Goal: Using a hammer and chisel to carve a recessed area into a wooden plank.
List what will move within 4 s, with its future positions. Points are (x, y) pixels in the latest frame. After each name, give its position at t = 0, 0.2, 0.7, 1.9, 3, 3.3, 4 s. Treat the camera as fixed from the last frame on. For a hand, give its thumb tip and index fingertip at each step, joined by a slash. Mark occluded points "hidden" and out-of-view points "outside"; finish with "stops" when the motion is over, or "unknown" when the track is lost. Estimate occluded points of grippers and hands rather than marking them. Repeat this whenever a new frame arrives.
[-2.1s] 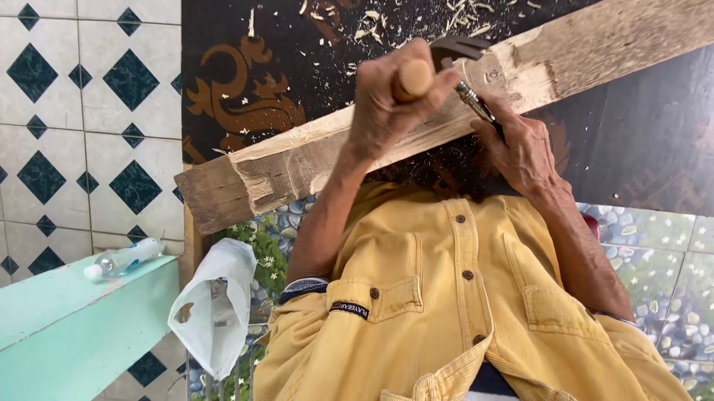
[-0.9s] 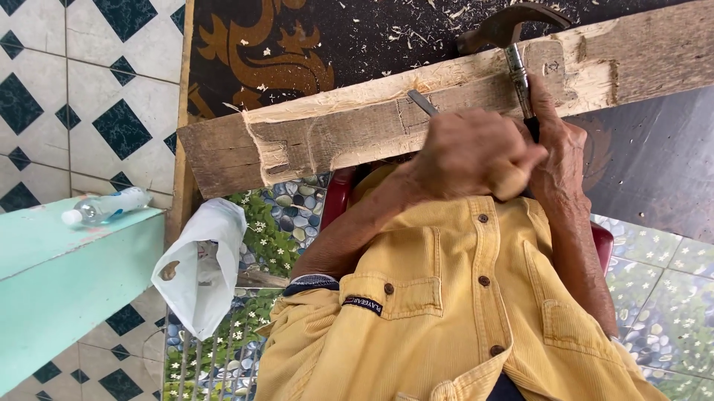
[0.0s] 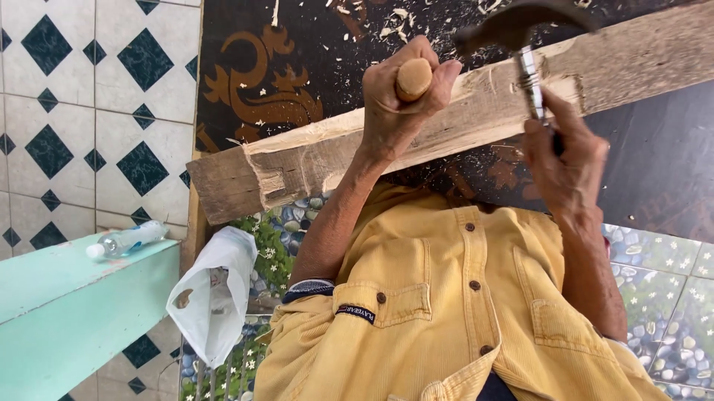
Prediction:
claw hammer with black grip: (533, 89) outside outside (470, 129) (463, 105) (462, 109) (460, 104)
wood-handled chisel: (411, 85) (434, 83) (438, 83) (442, 89) (354, 69) (362, 71) (441, 159)
left hand: (455, 73)/(438, 90) (477, 73)/(451, 90) (475, 75)/(457, 88) (482, 82)/(467, 79) (379, 42)/(382, 71) (368, 22)/(361, 57) (502, 167)/(478, 174)
right hand: (540, 120)/(543, 91) (679, 125)/(698, 67) outside (448, 158)/(480, 95) (445, 152)/(475, 90) (447, 155)/(473, 90) (476, 143)/(471, 93)

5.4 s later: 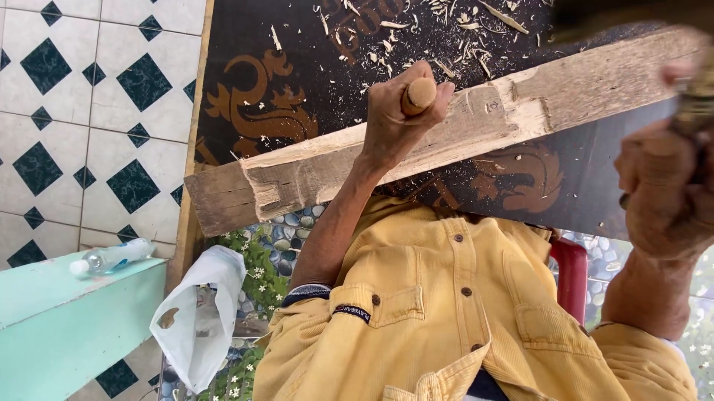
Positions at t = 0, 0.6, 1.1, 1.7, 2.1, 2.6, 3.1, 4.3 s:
claw hammer with black grip: (692, 100) (461, 128) (454, 119) (460, 116) (461, 115) (459, 113) (458, 116) (454, 118)
wood-handled chisel: (415, 100) (412, 102) (430, 154) (430, 164) (427, 162) (436, 164) (372, 131) (348, 97)
left hand: (447, 93)/(433, 101) (449, 92)/(431, 106) (463, 138)/(445, 159) (470, 154)/(469, 173) (478, 162)/(467, 172) (478, 160)/(476, 177) (404, 113)/(395, 138) (388, 78)/(374, 101)
right hand: (663, 107)/(669, 95) (453, 157)/(467, 109) (455, 148)/(465, 106) (478, 148)/(467, 104) (480, 145)/(469, 105) (480, 147)/(464, 101) (448, 154)/(468, 104) (442, 158)/(465, 107)

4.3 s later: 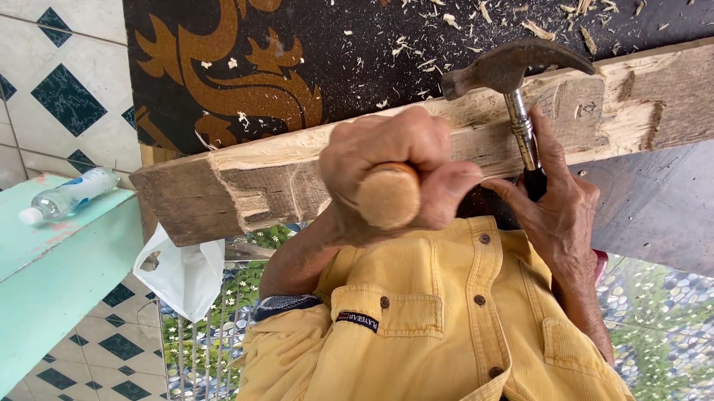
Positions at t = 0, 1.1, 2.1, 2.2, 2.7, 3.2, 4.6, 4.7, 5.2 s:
claw hammer with black grip: (521, 128) outside outside (710, 301) (710, 207) (535, 141) (550, 139) (557, 139) (564, 142)
wood-handled chisel: (390, 178) (494, 175) (512, 166) (515, 165) (520, 142) (363, 214) (514, 68) (520, 67) (503, 54)
left hand: (472, 169)/(436, 193) (553, 187)/(527, 176) (573, 172)/(538, 169) (574, 177)/(538, 164) (569, 165)/(548, 149) (418, 193)/(395, 206) (575, 65)/(596, 23) (587, 52)/(576, 46) (550, 5)/(538, 33)
right hand: (489, 181)/(542, 115) outside outside outside (686, 262)/(663, 217) (513, 177)/(557, 132) (532, 176)/(564, 135) (536, 177)/(570, 135) (543, 175)/(583, 133)

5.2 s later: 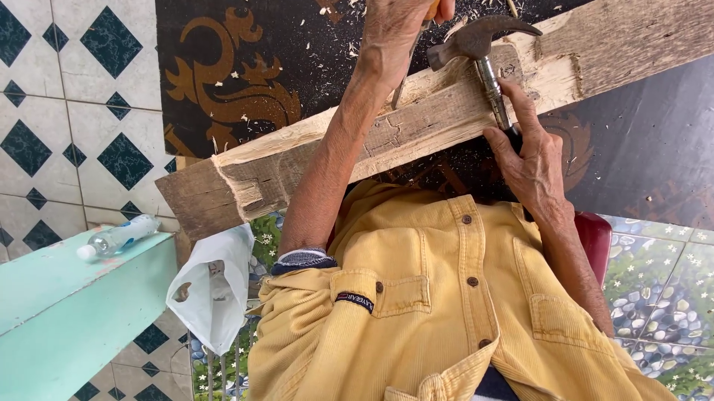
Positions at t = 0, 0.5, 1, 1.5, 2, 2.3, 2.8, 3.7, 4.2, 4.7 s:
claw hammer with black grip: (493, 94) (492, 92) (493, 91) (501, 104) (520, 107) (619, 78) (663, 73) (650, 97) (616, 99) (642, 94)
wood-handled chisel: (419, 31) (404, 28) (458, 38) (482, 58) (485, 62) (486, 67) (474, 54) (459, 68) (455, 72) (469, 61)
left hand: outside/(442, 12) outside (491, 6)/(489, 33) (538, 45)/(543, 3) (553, 59)/(550, 12) (555, 64)/(550, 23) (533, 42)/(531, 4) (520, 56)/(508, 28) (508, 56)/(500, 37) (520, 42)/(521, 18)
right hand: (486, 126)/(505, 82) (484, 126)/(502, 84) (484, 121)/(502, 79) (487, 119)/(505, 76) (511, 123)/(528, 81) (599, 102)/(636, 59) (644, 100)/(687, 48) (635, 116)/(632, 91) (613, 123)/(595, 96) (627, 113)/(616, 93)

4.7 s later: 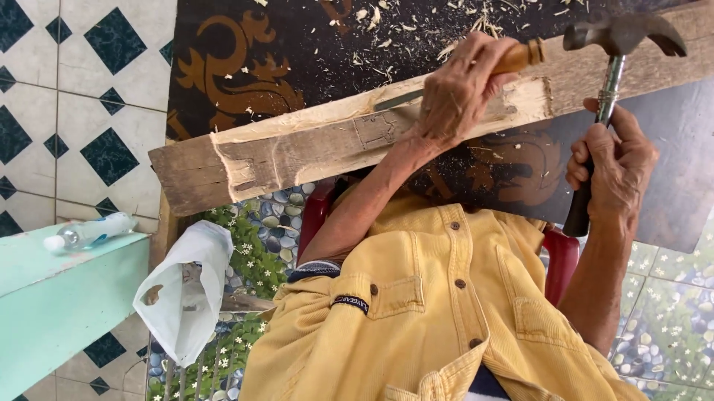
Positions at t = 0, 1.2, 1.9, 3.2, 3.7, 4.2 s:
claw hammer with black grip: (605, 109) (617, 112) (592, 113) (585, 113) (577, 117) (611, 112)
wood-handled chisel: (461, 77) (457, 80) (455, 81) (451, 84) (446, 85) (442, 84)
left hand: (505, 64)/(507, 42) (505, 74)/(501, 46) (505, 78)/(500, 48) (503, 81)/(495, 53) (496, 86)/(491, 54) (493, 81)/(485, 53)
right hand: (593, 124)/(584, 108) (609, 122)/(599, 109) (584, 126)/(577, 109) (578, 129)/(569, 113) (567, 131)/(558, 117) (599, 124)/(591, 112)

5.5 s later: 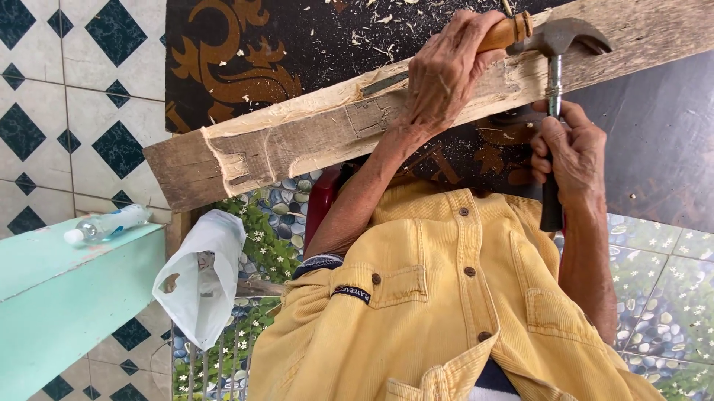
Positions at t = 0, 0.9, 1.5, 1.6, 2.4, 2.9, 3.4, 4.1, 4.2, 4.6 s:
wood-handled chisel: (448, 57) (356, 34) (466, 55) (466, 53) (467, 61) (467, 65) stops
left hand: (501, 48)/(494, 17) (351, 31)/outside (515, 56)/(505, 7) (515, 49)/(504, 0) (524, 57)/(526, 23) (513, 55)/(526, 29) (517, 57)/(523, 30) (511, 56)/(519, 23) stops

